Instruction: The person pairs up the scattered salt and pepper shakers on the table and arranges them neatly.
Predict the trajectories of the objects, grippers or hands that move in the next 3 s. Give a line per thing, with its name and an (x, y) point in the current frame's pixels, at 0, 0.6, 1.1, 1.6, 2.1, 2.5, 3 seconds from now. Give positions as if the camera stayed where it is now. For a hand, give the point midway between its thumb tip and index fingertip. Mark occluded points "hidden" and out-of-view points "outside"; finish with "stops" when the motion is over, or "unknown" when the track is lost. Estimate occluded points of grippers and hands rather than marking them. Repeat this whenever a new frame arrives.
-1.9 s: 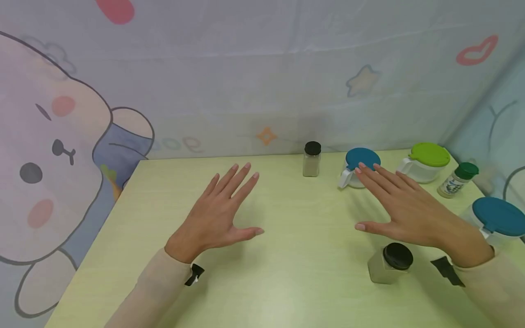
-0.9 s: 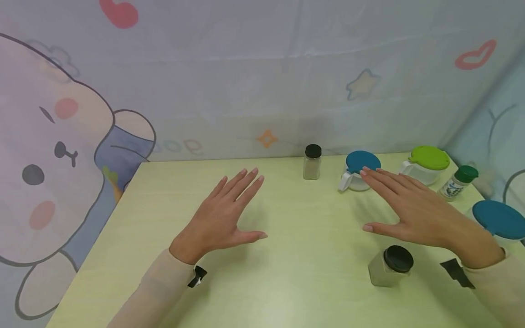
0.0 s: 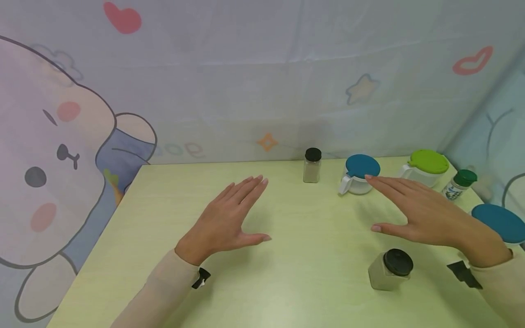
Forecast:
left hand: (265, 207) (266, 209) (271, 213) (281, 214) (292, 219) (300, 223) (307, 225)
right hand: (362, 202) (365, 204) (367, 200) (369, 194) (366, 185) (363, 181) (359, 174)

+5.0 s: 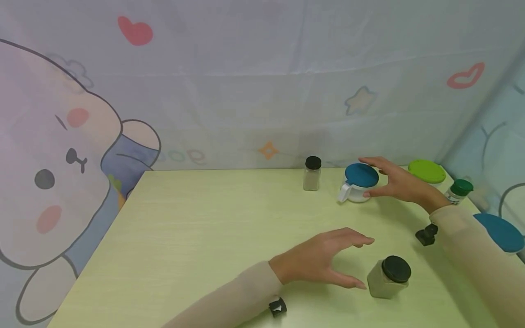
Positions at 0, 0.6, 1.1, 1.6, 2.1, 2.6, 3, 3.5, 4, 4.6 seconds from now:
left hand: (358, 258) (374, 265) (382, 268) (384, 267) stops

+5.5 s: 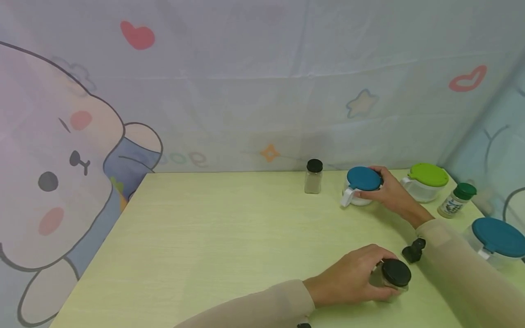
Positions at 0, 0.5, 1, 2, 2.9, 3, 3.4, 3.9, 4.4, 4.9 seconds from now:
glass shaker with black lid: (390, 280) (382, 268) (357, 252) (312, 229) (286, 222) (284, 221) (280, 220) (273, 222) (264, 222) (259, 222)
white seasoning pot with blue lid: (362, 186) (362, 187) (362, 187) (360, 196) (348, 209) (347, 210) (340, 213) (333, 215) (329, 214) (324, 215)
left hand: (386, 270) (378, 259) (356, 244) (311, 221) (287, 214) (286, 214) (281, 213) (274, 214) (266, 214) (260, 214)
right hand: (355, 178) (355, 178) (356, 177) (353, 185) (341, 198) (340, 199) (334, 202) (327, 203) (324, 203) (319, 203)

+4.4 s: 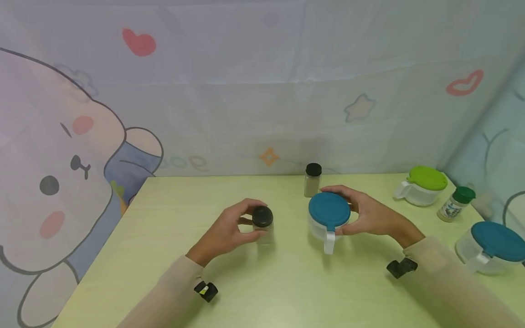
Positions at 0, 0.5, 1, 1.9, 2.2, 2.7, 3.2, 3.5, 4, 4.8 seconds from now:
glass shaker with black lid: (263, 225) (258, 225) (251, 224) (243, 224) (241, 224) (237, 226) (233, 227) (230, 227) (226, 228) (217, 230)
white seasoning pot with blue lid: (328, 218) (323, 218) (315, 218) (303, 218) (299, 218) (293, 219) (288, 219) (283, 219) (276, 222) (266, 225)
left hand: (265, 217) (259, 218) (253, 217) (245, 216) (243, 216) (240, 218) (236, 218) (233, 219) (229, 219) (221, 221)
right hand: (323, 206) (318, 207) (310, 207) (298, 207) (295, 207) (290, 208) (284, 209) (280, 209) (273, 212) (264, 215)

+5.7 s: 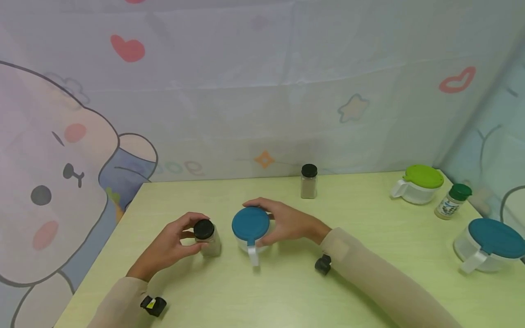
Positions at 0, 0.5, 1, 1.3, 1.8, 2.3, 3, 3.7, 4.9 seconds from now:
white seasoning pot with blue lid: (251, 231) (247, 231) (243, 234) (240, 235) (238, 234) stops
right hand: (249, 221) (244, 222) (241, 223) (238, 224) (236, 224) stops

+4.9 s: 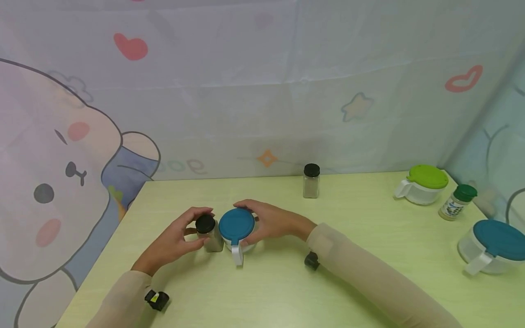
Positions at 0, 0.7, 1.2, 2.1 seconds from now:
left hand: (213, 221) (214, 215) (220, 209) (236, 198)
right hand: (237, 220) (244, 215) (251, 212) (274, 204)

